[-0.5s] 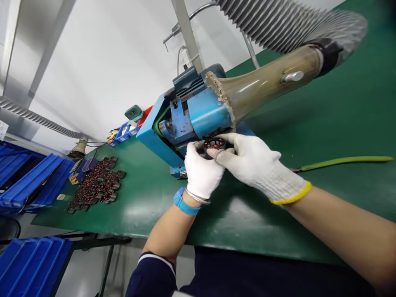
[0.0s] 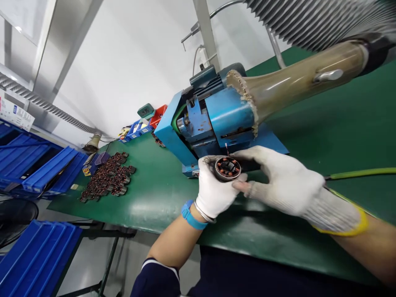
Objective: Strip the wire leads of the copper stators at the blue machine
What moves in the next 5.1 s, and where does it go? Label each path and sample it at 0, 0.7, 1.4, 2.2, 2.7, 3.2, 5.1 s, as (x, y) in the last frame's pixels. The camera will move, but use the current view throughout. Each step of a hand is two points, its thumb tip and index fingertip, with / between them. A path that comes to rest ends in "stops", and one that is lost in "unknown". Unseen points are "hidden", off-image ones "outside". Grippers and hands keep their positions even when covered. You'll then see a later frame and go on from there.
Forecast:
copper-wound stator: (227, 169) (235, 170) (228, 172) (228, 172) (237, 169) (234, 147) (229, 145)
left hand: (252, 173)/(220, 160) (251, 189)/(237, 161) (241, 175)/(221, 164) (247, 175)/(222, 160) (259, 174)/(231, 159) (261, 152)/(230, 142) (244, 148)/(230, 140)
right hand: (231, 176)/(227, 154) (246, 160)/(242, 161) unknown

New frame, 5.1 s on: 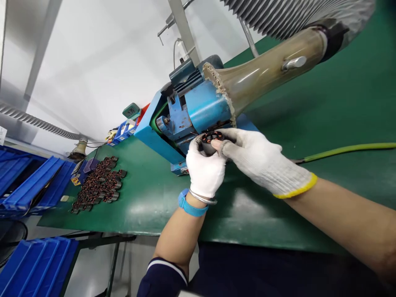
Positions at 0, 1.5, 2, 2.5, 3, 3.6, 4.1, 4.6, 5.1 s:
copper-wound stator: hidden (159, 147) (154, 151) (206, 196) (226, 155) (223, 135) (221, 165) (228, 172) (215, 148)
left hand: (225, 141)/(211, 135) (163, 149)/(158, 144) (160, 152)/(157, 152) (209, 211)/(203, 177) (244, 177)/(217, 148) (233, 136)/(221, 137) (240, 183)/(222, 152) (241, 184)/(223, 161) (239, 153)/(212, 141)

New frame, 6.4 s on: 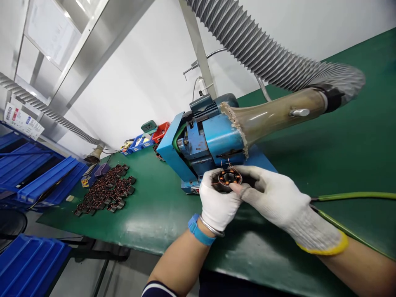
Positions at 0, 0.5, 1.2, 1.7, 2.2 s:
copper-wound stator: (228, 179) (231, 163) (234, 163) (230, 189) (226, 172)
left hand: (252, 185)/(226, 171) (253, 167)/(233, 158) (256, 166)/(237, 160) (259, 198)/(225, 179) (244, 178)/(224, 164)
right hand: (229, 182)/(227, 169) (230, 164)/(233, 159) (231, 165)/(238, 160) (248, 173)/(248, 176) (224, 176)/(225, 164)

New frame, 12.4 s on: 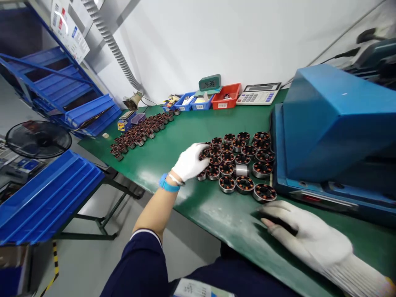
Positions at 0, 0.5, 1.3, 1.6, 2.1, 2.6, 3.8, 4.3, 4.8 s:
copper-wound stator: (205, 154) (197, 176) (338, 243) outside outside outside outside outside outside
left hand: (204, 160)/(207, 147) (211, 181)/(200, 176) (392, 265)/(341, 232) outside outside outside outside outside outside
right hand: (266, 218)/(256, 213) (265, 222)/(254, 213) outside outside outside unknown

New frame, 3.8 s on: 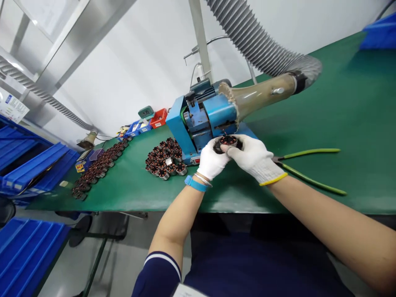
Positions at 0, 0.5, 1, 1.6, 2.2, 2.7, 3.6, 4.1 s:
copper-wound stator: (227, 144) (227, 143) (224, 162) (223, 158) (223, 136) (223, 142) (229, 148) (224, 137)
left hand: (238, 154)/(227, 138) (238, 150)/(225, 137) (234, 165)/(219, 152) (239, 159)/(221, 150) (247, 133)/(226, 134) (248, 137)/(223, 139) (251, 147)/(226, 143) (244, 137)/(224, 135)
right hand: (221, 146)/(223, 140) (223, 146)/(223, 138) (238, 144)/(243, 156) unknown

